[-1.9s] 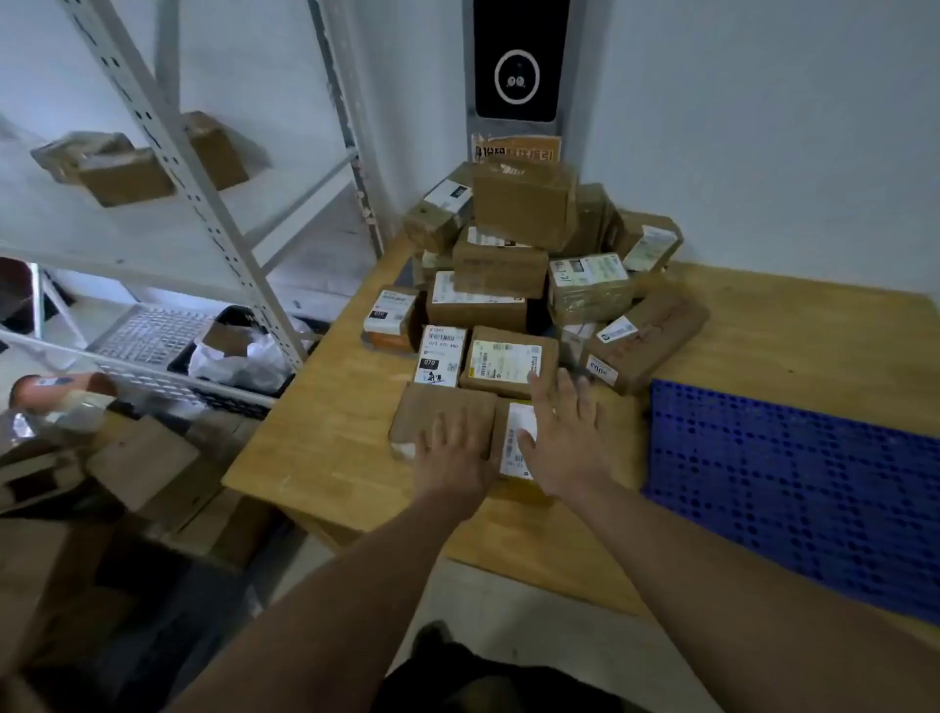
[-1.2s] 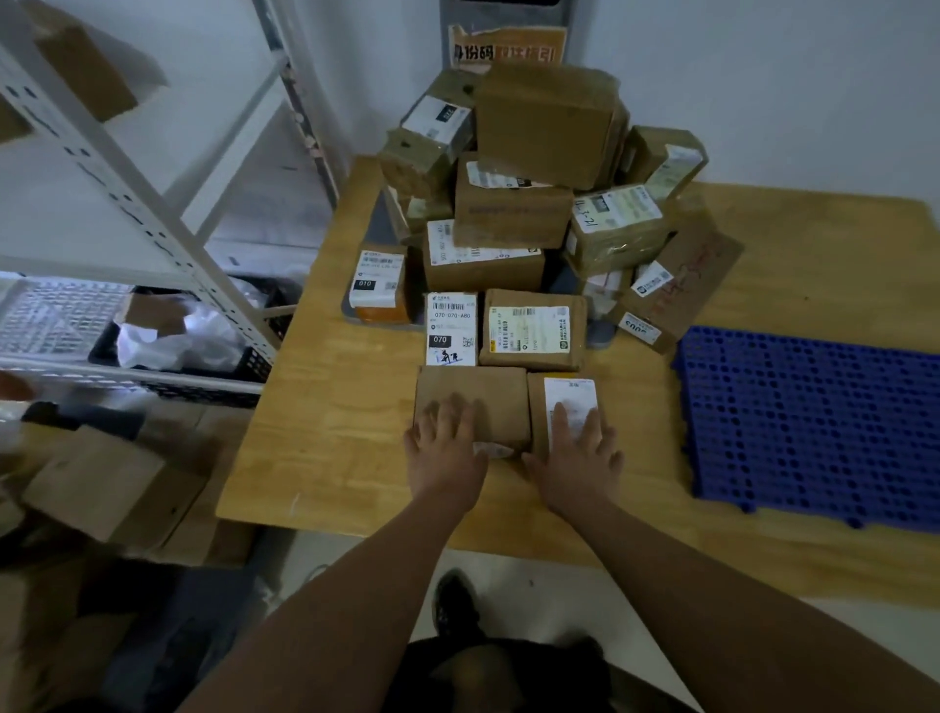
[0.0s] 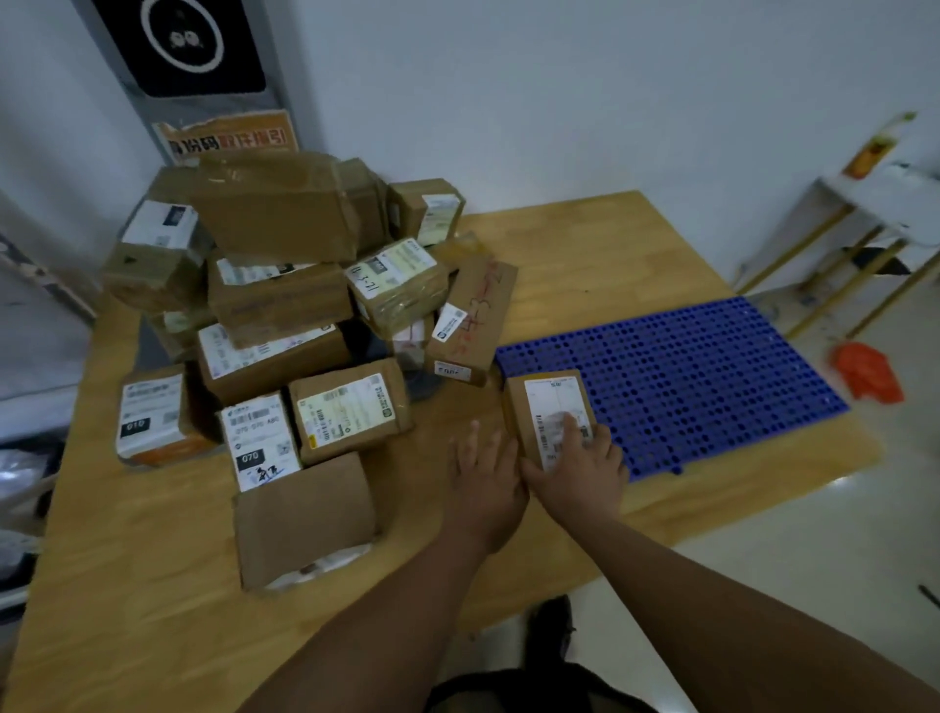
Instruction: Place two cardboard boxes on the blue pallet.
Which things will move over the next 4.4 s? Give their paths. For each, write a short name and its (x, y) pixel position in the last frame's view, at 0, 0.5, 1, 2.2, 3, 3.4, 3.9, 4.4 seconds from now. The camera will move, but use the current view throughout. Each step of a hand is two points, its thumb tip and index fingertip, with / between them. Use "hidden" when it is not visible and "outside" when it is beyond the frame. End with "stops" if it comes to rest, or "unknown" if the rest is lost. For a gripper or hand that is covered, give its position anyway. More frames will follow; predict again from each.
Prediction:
small cardboard box with white label and orange edge: (551, 416) (562, 366) (548, 349) stops
plain-topped brown cardboard box: (304, 522) (304, 522) (304, 522) (304, 522) (304, 522) (309, 514) (314, 475) (399, 410)
left hand: (527, 475)/(511, 442) (555, 427)/(533, 398) (539, 411)/(531, 358) (543, 406)/(509, 377) (350, 553)/(304, 528) (296, 552)/(238, 545) (306, 531)/(263, 506) (391, 462)/(365, 441)
right hand: (518, 452)/(574, 413) (549, 392)/(581, 357) (545, 373)/(565, 344) (543, 394)/(542, 361) (346, 532)/(335, 482) (322, 560)/(345, 480) (335, 517)/(353, 442) (422, 451)/(441, 387)

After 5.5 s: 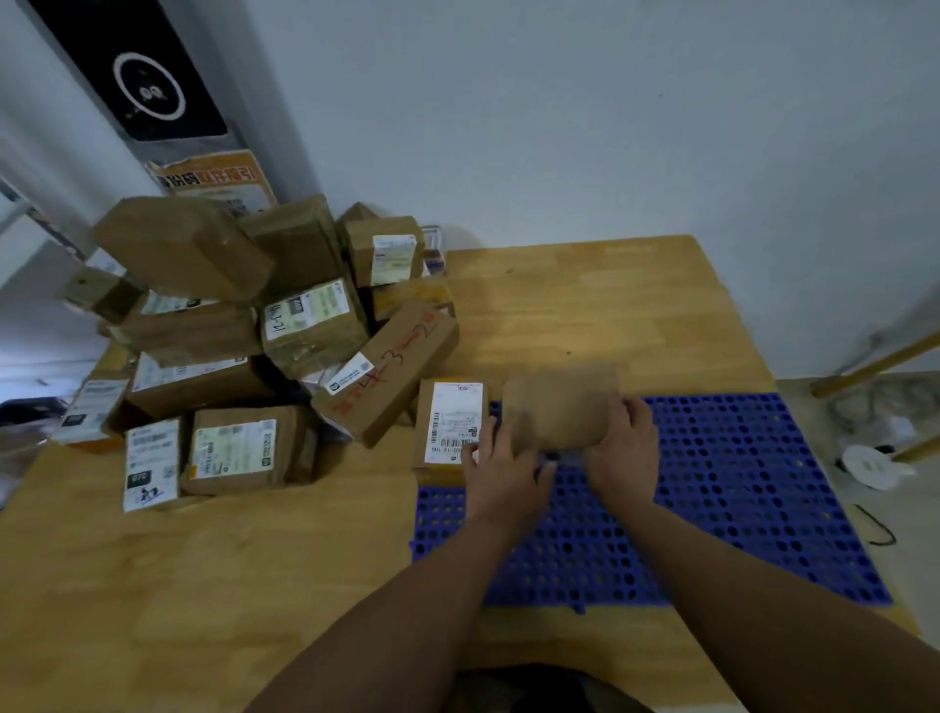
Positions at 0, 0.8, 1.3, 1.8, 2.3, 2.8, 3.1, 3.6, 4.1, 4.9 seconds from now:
left hand: (550, 456)/(531, 441) (473, 470)/(461, 422) (491, 473)/(468, 425) (501, 464)/(471, 410) (421, 454)/(401, 422) (231, 503)/(202, 476) (170, 520)/(148, 491) (156, 478)/(152, 452) (180, 493)/(155, 462) (162, 490)/(143, 466)
right hand: (590, 436)/(611, 398) (551, 449)/(528, 418) (555, 461)/(533, 424) (514, 443)/(520, 390) (450, 445)/(457, 392) (262, 496)/(257, 445) (224, 502)/(232, 454) (207, 483)/(221, 431) (235, 480)/(249, 413) (237, 459)/(297, 437)

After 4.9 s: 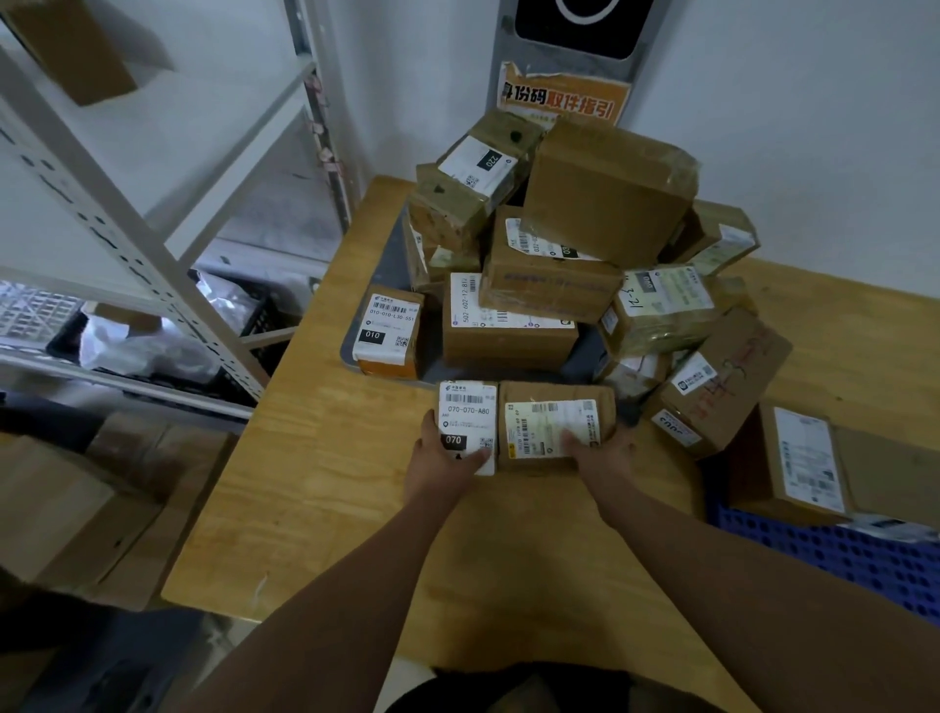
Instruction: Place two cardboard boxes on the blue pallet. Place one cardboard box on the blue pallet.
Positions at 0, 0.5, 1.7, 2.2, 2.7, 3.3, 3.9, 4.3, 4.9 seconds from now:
small box with white 070 label: (467, 426) (441, 402) (734, 438) outside outside outside outside outside outside
cardboard box with pale yellow label: (557, 426) (536, 382) (555, 472) stops
left hand: (491, 449)/(442, 410) (468, 420)/(414, 393) (741, 466)/(697, 452) outside/(910, 450) outside outside outside (854, 517)/(835, 464) (550, 491)/(513, 451)
right hand: (563, 434)/(611, 425) (562, 381)/(606, 369) (776, 455)/(756, 416) outside outside outside outside (909, 493)/(917, 462) (647, 497)/(665, 452)

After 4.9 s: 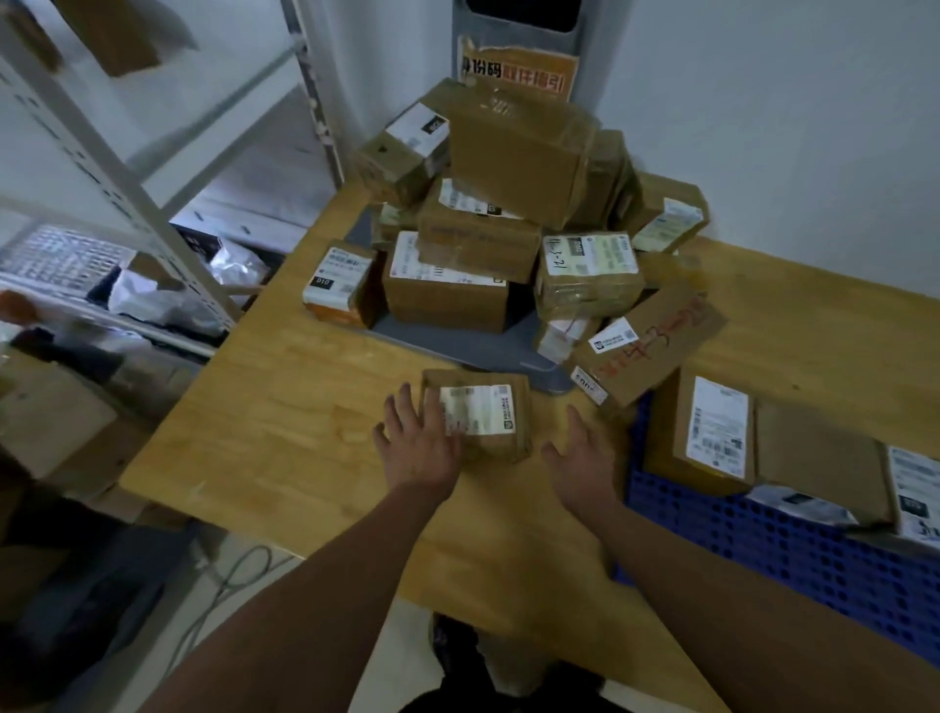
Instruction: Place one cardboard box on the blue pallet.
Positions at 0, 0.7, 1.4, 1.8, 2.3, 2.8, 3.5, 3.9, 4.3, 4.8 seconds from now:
cardboard box with pale yellow label: (476, 413) (469, 391) (725, 364) outside outside outside (939, 523) (919, 511) (923, 504) (931, 505)
left hand: (455, 428)/(428, 390) (451, 411)/(427, 388) (702, 380)/(683, 358) outside outside outside outside outside outside outside
right hand: (544, 441)/(572, 404) (503, 395)/(518, 391) (807, 386)/(840, 383) outside outside outside outside outside outside outside

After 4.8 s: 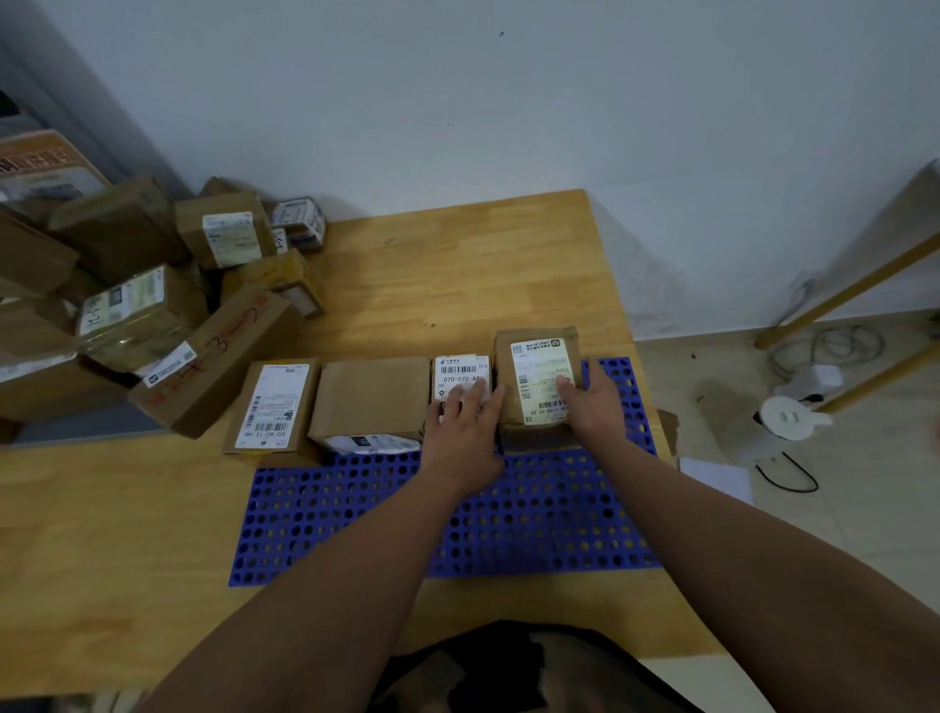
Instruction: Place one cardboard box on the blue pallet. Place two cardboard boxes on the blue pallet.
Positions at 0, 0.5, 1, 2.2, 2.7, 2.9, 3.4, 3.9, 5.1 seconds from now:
large taped cardboard box marked 3-1: (32, 257) (32, 257) (32, 257) (32, 257) (32, 257) (23, 241) (10, 257) (20, 289) (214, 519)
left hand: (501, 453)/(498, 380) (462, 416)/(444, 355) (171, 411)/(175, 375) outside outside outside outside outside (142, 530)/(143, 510)
right hand: (559, 377)/(583, 362) (499, 363)/(525, 332) (268, 374)/(283, 332) outside outside outside outside outside/(30, 285) (227, 521)/(271, 489)

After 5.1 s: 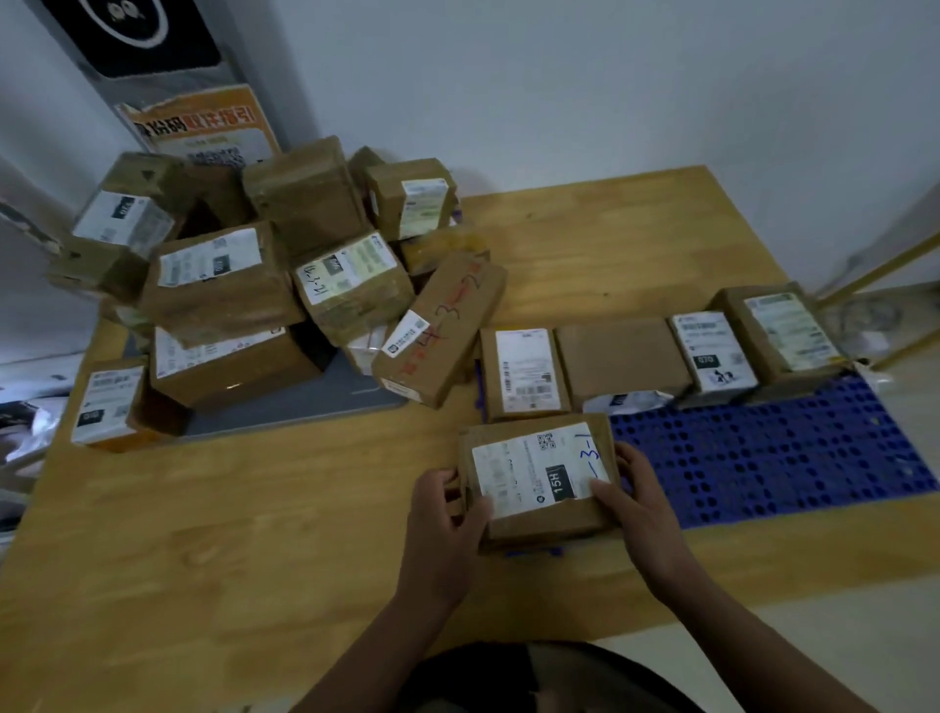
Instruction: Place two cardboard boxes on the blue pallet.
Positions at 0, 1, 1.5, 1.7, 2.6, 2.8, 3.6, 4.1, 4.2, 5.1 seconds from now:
large taped cardboard box marked 3-1: (539, 478) (559, 471) (561, 474) (563, 475) (552, 464) stops
cardboard box with white 032 label: (220, 281) (220, 281) (220, 281) (220, 281) (220, 281) (220, 281) (223, 282) (353, 313) (401, 317) (731, 441)
left hand: (482, 492)/(463, 474) (522, 498)/(489, 454) (520, 493)/(485, 459) (495, 466)/(471, 442) (185, 423)/(174, 390) (144, 384)/(138, 355) (143, 306)/(135, 292) (258, 339)/(246, 335) (309, 342)/(292, 325) (694, 457)/(672, 441)
right hand: (588, 473)/(602, 441) (605, 477)/(611, 443) (604, 465)/(620, 424) (601, 454)/(616, 410) (311, 396)/(322, 345) (245, 350)/(268, 298) (243, 267)/(258, 262) (371, 313)/(408, 296) (433, 325)/(456, 301) (835, 441)/(797, 444)

